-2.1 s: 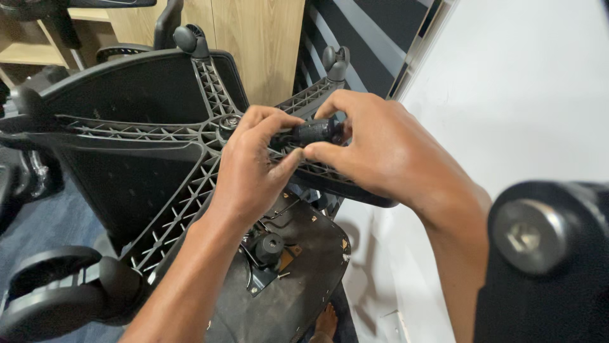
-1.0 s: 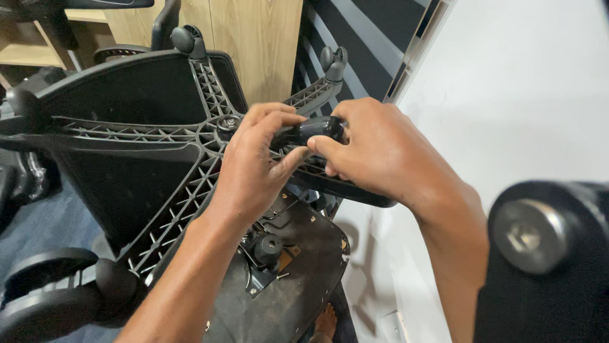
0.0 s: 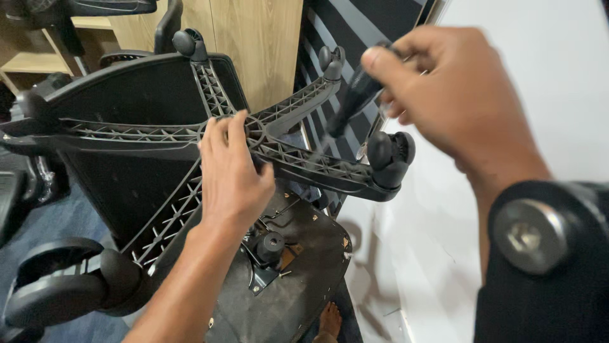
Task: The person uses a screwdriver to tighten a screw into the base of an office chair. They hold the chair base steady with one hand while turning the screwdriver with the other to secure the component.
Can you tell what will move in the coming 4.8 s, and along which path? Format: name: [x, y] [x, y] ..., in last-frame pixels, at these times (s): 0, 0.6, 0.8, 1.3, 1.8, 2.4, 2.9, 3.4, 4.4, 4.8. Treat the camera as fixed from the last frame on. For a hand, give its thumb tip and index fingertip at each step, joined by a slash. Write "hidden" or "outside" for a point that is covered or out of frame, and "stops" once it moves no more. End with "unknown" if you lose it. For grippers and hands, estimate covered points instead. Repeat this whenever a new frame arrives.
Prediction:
black-handled screwdriver: [343, 119] [359, 113] [354, 111] [330, 113] [320, 107] [337, 105] [354, 90] [353, 107] [240, 151] [172, 177]
black five-legged chair base with casters: [231, 131] [227, 133] [223, 132] [219, 128] [211, 126] [208, 136] [200, 142] [194, 147] [179, 139] [193, 143]
left hand: [267, 165]/[239, 109] [223, 159]/[220, 140] [208, 159]/[203, 141] [210, 144]/[201, 133] [213, 226]/[219, 140] [251, 162]/[192, 133] [242, 198]/[187, 137] [169, 222]/[161, 148] [189, 204]/[155, 159] [170, 205]/[175, 150]
right hand: [368, 57]/[379, 74] [412, 39]/[401, 58] [409, 42]/[401, 62] [383, 31]/[376, 50] [370, 9]/[357, 26] [383, 16]/[369, 32] [396, 9]/[379, 16] [393, 26]/[374, 43] [276, 57]/[259, 84] [213, 86]/[200, 112]

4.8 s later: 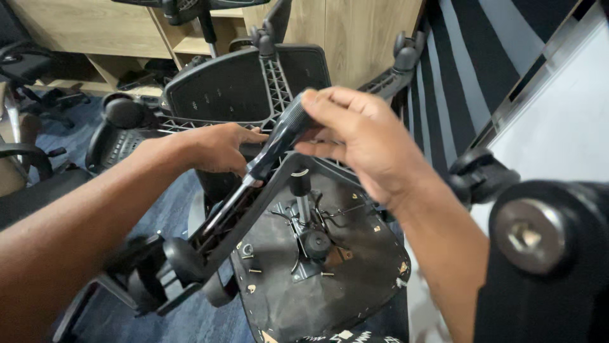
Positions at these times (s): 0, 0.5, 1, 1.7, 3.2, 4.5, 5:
black-handled screwdriver: [262, 164] [222, 159] [218, 160] [219, 148] [218, 162] stops
black five-legged chair base with casters: [285, 136] [299, 133] [292, 133] [299, 124] stops
left hand: [256, 185]/[270, 139] [237, 161]/[259, 134] [236, 167]/[226, 128] [217, 161]/[214, 150] [237, 165]/[234, 139] [227, 161]/[234, 149] [235, 165]/[237, 152]
right hand: [310, 94]/[295, 115] [270, 109]/[258, 118] [254, 119]/[246, 113] [245, 121]/[250, 111] [264, 115]/[276, 157] [256, 125]/[260, 126] [256, 119]/[253, 108]

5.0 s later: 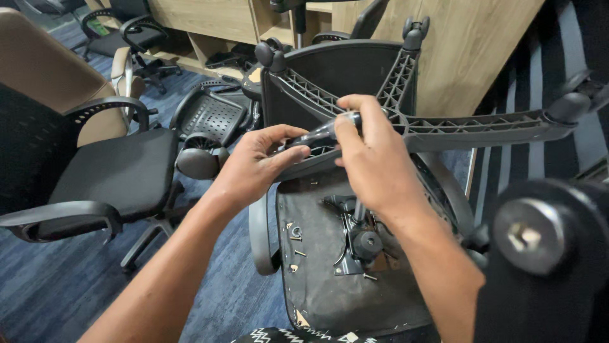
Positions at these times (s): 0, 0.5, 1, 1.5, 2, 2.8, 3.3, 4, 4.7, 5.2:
black-handled screwdriver: [293, 145] [303, 154] [294, 138] [312, 127] [313, 120] [294, 105] [287, 100] [285, 102] [284, 104] [281, 98]
left hand: [308, 153]/[311, 142] [313, 163]/[315, 144] [305, 148]/[305, 126] [305, 133]/[308, 116] [306, 132]/[312, 129] [290, 111]/[312, 107] [291, 102]/[307, 101] [290, 113]/[293, 112] [285, 107]/[300, 110] [286, 104]/[295, 109]
right hand: [339, 114]/[337, 103] [342, 123]/[346, 149] [339, 110]/[354, 143] [351, 88]/[357, 124] [346, 78]/[353, 110] [314, 50]/[322, 60] [303, 46]/[309, 56] [297, 50]/[309, 59] [291, 49]/[304, 69] [282, 44]/[294, 62]

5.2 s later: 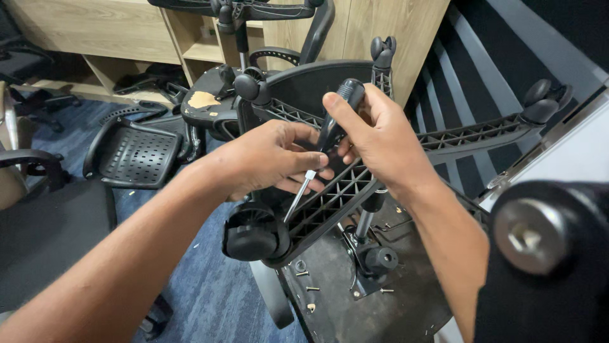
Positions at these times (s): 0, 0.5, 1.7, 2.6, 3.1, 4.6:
left hand: [326, 159]/[330, 161] [328, 161]/[325, 150] [325, 165]/[327, 169] [330, 161]/[332, 170] [330, 154]/[335, 161] [330, 141]/[339, 149]
right hand: [329, 96]/[335, 112] [331, 100]/[338, 99] [348, 117]/[336, 117] [356, 113]/[339, 114] [350, 97]/[328, 103] [357, 103]/[336, 102]

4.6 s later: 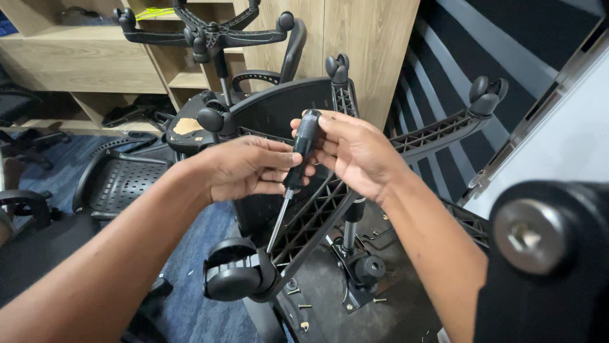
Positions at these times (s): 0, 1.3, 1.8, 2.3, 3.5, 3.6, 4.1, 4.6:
black-handled screwdriver: [294, 175] [301, 180] [299, 183] [304, 185] [309, 191] [310, 191] [313, 191] [316, 192]
left hand: [302, 157]/[313, 164] [306, 178]/[299, 172] [308, 169]/[301, 167] [314, 179]/[304, 178] [317, 179]/[324, 184] [316, 179]/[314, 183] [318, 172]/[324, 180] [326, 175]/[329, 181]
right hand: [323, 120]/[305, 120] [313, 132]/[315, 132] [304, 128]/[304, 136] [307, 141]/[315, 139] [326, 133]/[309, 133] [316, 134]/[309, 138] [314, 133]/[308, 143] [320, 128]/[313, 129]

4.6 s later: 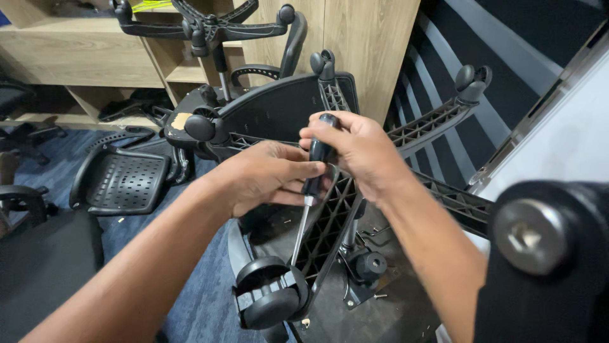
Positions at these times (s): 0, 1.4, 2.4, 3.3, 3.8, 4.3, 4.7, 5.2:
left hand: [321, 167]/[324, 174] [308, 165]/[322, 176] [305, 162]/[318, 170] [311, 160]/[319, 167] [311, 162]/[317, 173] [308, 155]/[320, 162] [312, 160]/[319, 166] [317, 160]/[324, 167]
right hand: [314, 119]/[308, 121] [325, 122]/[310, 119] [322, 121]/[302, 126] [319, 118]/[301, 125] [324, 117]/[299, 129] [330, 116]/[300, 122] [308, 123]/[297, 134] [313, 115]/[303, 128]

